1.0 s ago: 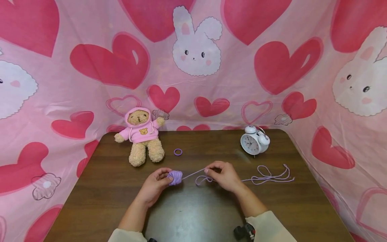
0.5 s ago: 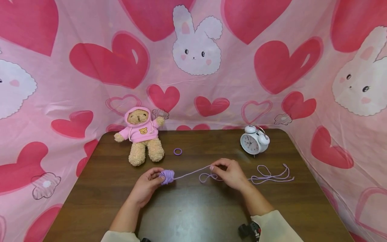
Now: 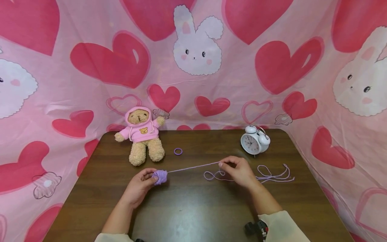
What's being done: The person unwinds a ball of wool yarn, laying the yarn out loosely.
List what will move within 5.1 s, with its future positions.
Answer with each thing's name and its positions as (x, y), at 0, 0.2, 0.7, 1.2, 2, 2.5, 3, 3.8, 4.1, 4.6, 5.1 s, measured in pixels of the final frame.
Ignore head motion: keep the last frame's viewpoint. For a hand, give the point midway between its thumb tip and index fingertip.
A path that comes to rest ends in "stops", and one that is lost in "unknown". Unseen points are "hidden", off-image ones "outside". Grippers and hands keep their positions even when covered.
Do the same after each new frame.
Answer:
lilac ball of wool yarn: (160, 177) (157, 177) (150, 177) (145, 177) (141, 177) (139, 176) (136, 176) (133, 175) (134, 176) (136, 175) (138, 176)
left hand: (156, 177) (153, 177) (145, 177) (140, 177) (136, 176) (134, 175) (131, 175) (128, 175) (128, 175) (131, 175) (133, 175)
right hand: (220, 165) (224, 166) (233, 166) (243, 166) (267, 166) (281, 167) (295, 168) (308, 169) (303, 173) (300, 176) (296, 173)

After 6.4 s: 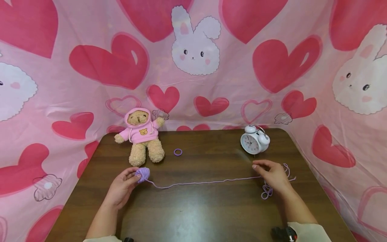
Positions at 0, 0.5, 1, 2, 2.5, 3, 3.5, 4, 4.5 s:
lilac ball of wool yarn: (143, 175) (149, 174) (157, 173) (170, 174) (175, 173) (176, 173) (175, 175) stops
left hand: (138, 174) (145, 174) (153, 173) (167, 174) (172, 173) (173, 173) (172, 175) stops
right hand: (254, 165) (236, 166) (218, 172) (190, 181) (181, 184) (180, 186) (186, 179) (193, 171) (199, 170)

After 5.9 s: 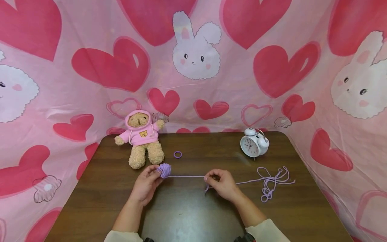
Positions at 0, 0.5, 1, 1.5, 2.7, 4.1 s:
lilac ball of wool yarn: (164, 171) (162, 172) (162, 175) (158, 177) (155, 179) (146, 178)
left hand: (159, 172) (157, 172) (157, 173) (157, 172) (154, 174) (144, 174)
right hand: (205, 181) (213, 176) (218, 172) (221, 169) (241, 165) (265, 164)

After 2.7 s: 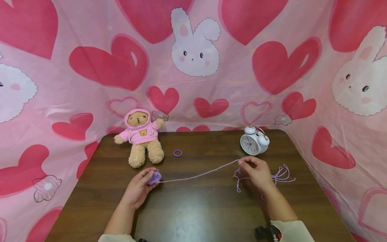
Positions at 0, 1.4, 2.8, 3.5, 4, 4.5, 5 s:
lilac ball of wool yarn: (154, 177) (146, 177) (133, 179) (126, 180) (124, 181) (119, 181) (118, 181)
left hand: (154, 173) (143, 173) (131, 175) (125, 176) (121, 177) (114, 177) (112, 177)
right hand: (240, 163) (265, 163) (284, 164) (291, 163) (297, 162) stops

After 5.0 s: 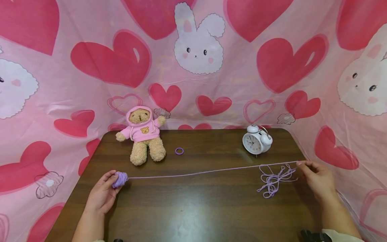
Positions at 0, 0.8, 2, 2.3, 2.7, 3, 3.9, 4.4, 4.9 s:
lilac ball of wool yarn: (120, 179) (119, 177) (126, 176) (127, 176) (130, 175) (132, 174) (145, 169) (153, 170) (162, 170)
left hand: (114, 175) (113, 174) (120, 172) (121, 172) (123, 172) (126, 172) (142, 171) (150, 171) (160, 170)
right hand: (300, 165) (294, 172) (295, 171) (292, 168) (278, 166) (271, 165) (245, 164) (231, 167) (217, 170)

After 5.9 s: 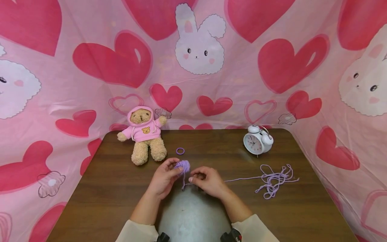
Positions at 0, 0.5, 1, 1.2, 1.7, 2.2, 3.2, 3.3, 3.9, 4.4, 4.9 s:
lilac ball of wool yarn: (183, 167) (184, 167) (182, 168) (180, 169) (176, 173) (170, 173) (157, 174) (156, 174) (151, 175) (148, 174) (143, 174)
left hand: (180, 166) (181, 166) (179, 168) (178, 170) (172, 173) (166, 173) (154, 175) (153, 175) (148, 174) (145, 174) (140, 174)
right hand: (190, 179) (184, 182) (190, 180) (193, 178) (203, 173) (209, 173) (230, 170) (233, 170) (249, 169) (259, 170) (273, 169)

